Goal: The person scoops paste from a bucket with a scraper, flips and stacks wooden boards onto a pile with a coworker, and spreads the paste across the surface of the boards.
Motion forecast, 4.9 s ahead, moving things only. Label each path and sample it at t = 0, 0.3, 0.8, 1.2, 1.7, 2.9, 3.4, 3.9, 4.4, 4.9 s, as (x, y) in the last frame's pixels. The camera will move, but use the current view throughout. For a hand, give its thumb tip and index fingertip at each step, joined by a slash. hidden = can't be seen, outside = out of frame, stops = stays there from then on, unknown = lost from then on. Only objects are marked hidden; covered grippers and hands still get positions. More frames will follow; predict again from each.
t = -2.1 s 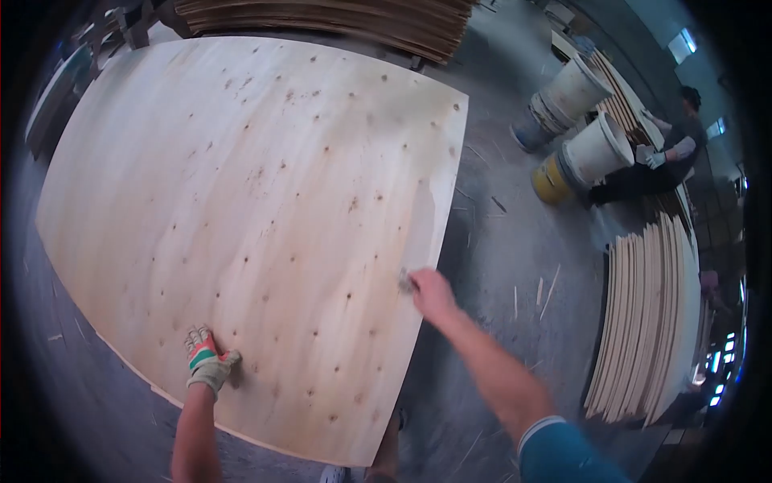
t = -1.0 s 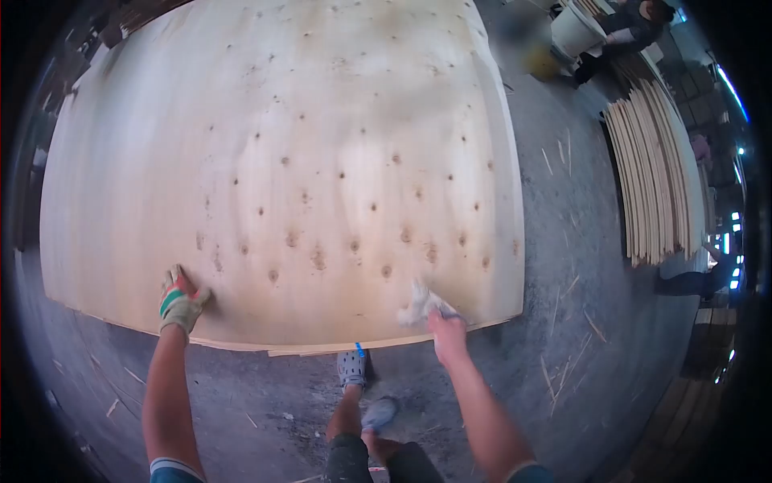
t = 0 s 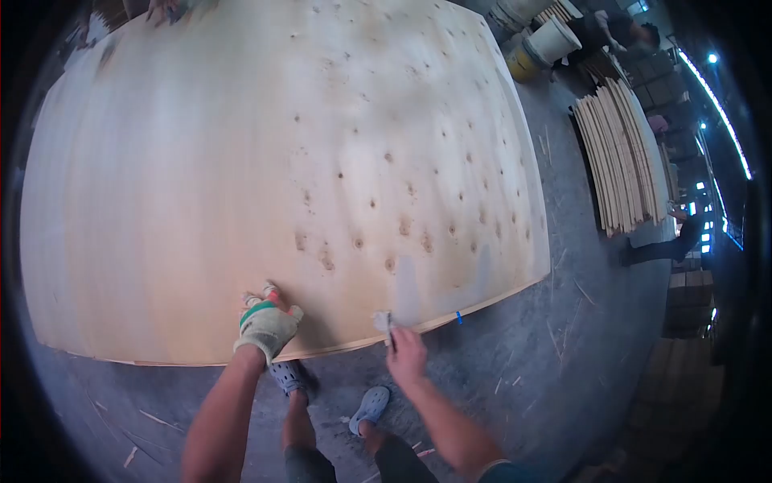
paste-covered scraper with dark handle: (385, 324) (287, 282) (278, 99) (293, 310) (174, 352) (66, 324) (90, 349) (80, 354) (74, 353) (52, 342)
left hand: (295, 313)/(269, 294) (173, 231)/(153, 209) (153, 226)/(122, 202) (149, 229)/(123, 200) (84, 309)/(80, 286) (39, 289)/(30, 269) stops
right hand: (393, 345)/(393, 327) (303, 296)/(302, 284) (280, 106)/(280, 98) (313, 325)/(298, 303) (181, 362)/(180, 354) (69, 332)/(66, 320) (90, 359)/(93, 356) (83, 363)/(80, 353) (75, 357)/(75, 352) (52, 346)/(52, 341)

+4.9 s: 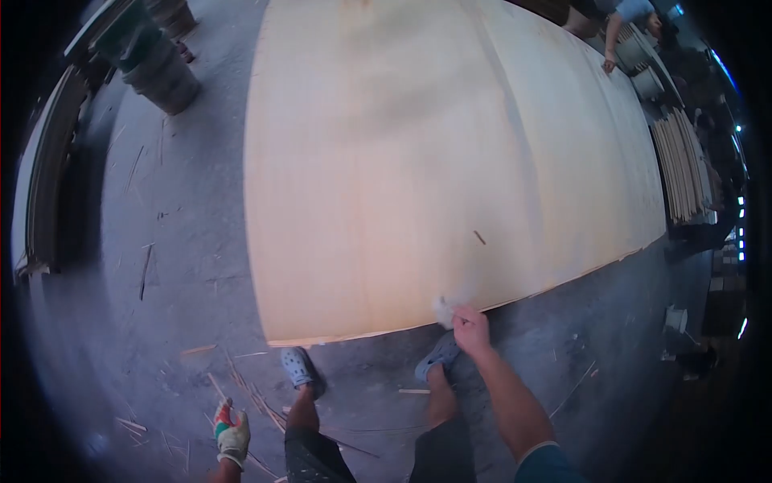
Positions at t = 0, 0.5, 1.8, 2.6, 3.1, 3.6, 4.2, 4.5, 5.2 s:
paste-covered scraper with dark handle: (448, 312) (160, 267) hidden hidden hidden hidden hidden hidden hidden
left hand: (240, 415)/(228, 402) (142, 384)/(144, 375) unknown
right hand: (457, 315)/(454, 308) (161, 270)/(159, 255) unknown

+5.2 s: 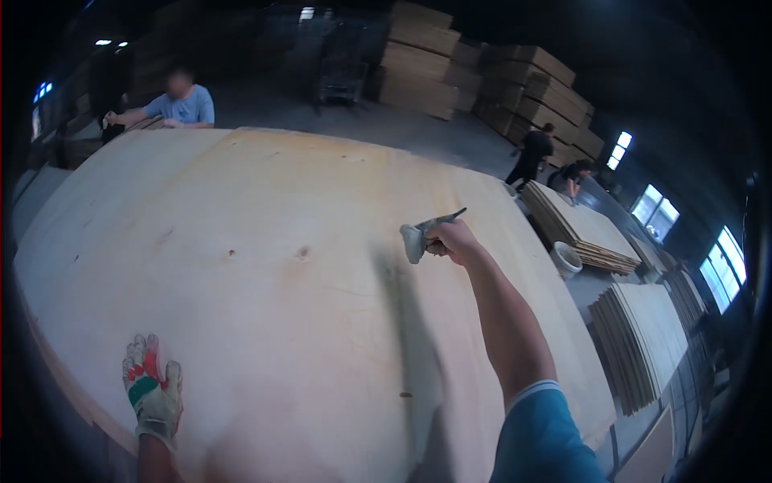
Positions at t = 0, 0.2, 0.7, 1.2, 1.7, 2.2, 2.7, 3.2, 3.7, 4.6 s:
paste-covered scraper with dark handle: (421, 237) (395, 242) (422, 447) (412, 445) (532, 444) outside (327, 466) hidden (66, 305) (147, 231)
left hand: (170, 370)/(149, 342) (170, 365)/(151, 337) outside/(383, 462) (215, 431)/(196, 392) (213, 441)/(195, 403) outside/(365, 468) outside (66, 398)/(55, 375) (42, 341)/(38, 326) (36, 261)/(33, 249)
right hand: (429, 237)/(425, 238) (403, 241)/(403, 236) (455, 453)/(447, 441) (428, 446)/(418, 440) (533, 445)/(528, 438) outside (340, 470)/(332, 457) unknown

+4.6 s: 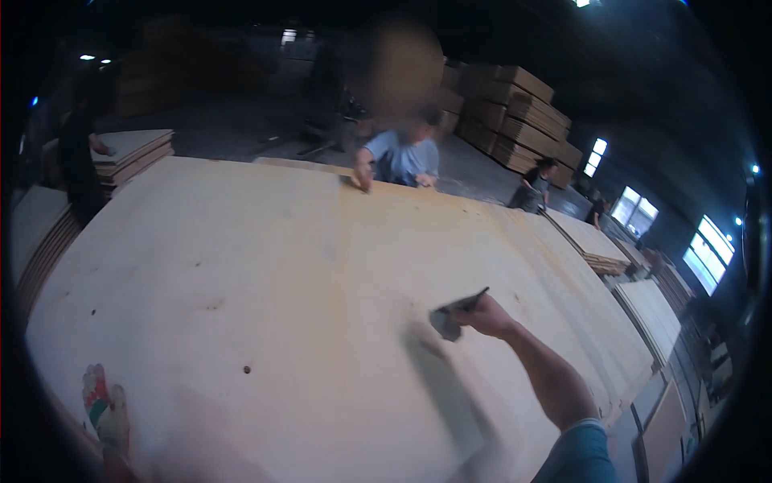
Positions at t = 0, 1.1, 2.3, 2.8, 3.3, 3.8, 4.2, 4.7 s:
paste-covered scraper with dark handle: (451, 316) (209, 433) (92, 382) (65, 291) (51, 369) (49, 224) (104, 212) hidden
left hand: (114, 390)/(95, 367) (76, 377)/(64, 352) unknown
right hand: (455, 316)/(448, 304) (210, 439)/(222, 437) (90, 387)/(96, 386) (64, 295)/(68, 292) (52, 370)/(51, 361) (46, 226)/(51, 229) (102, 211)/(107, 210) unknown

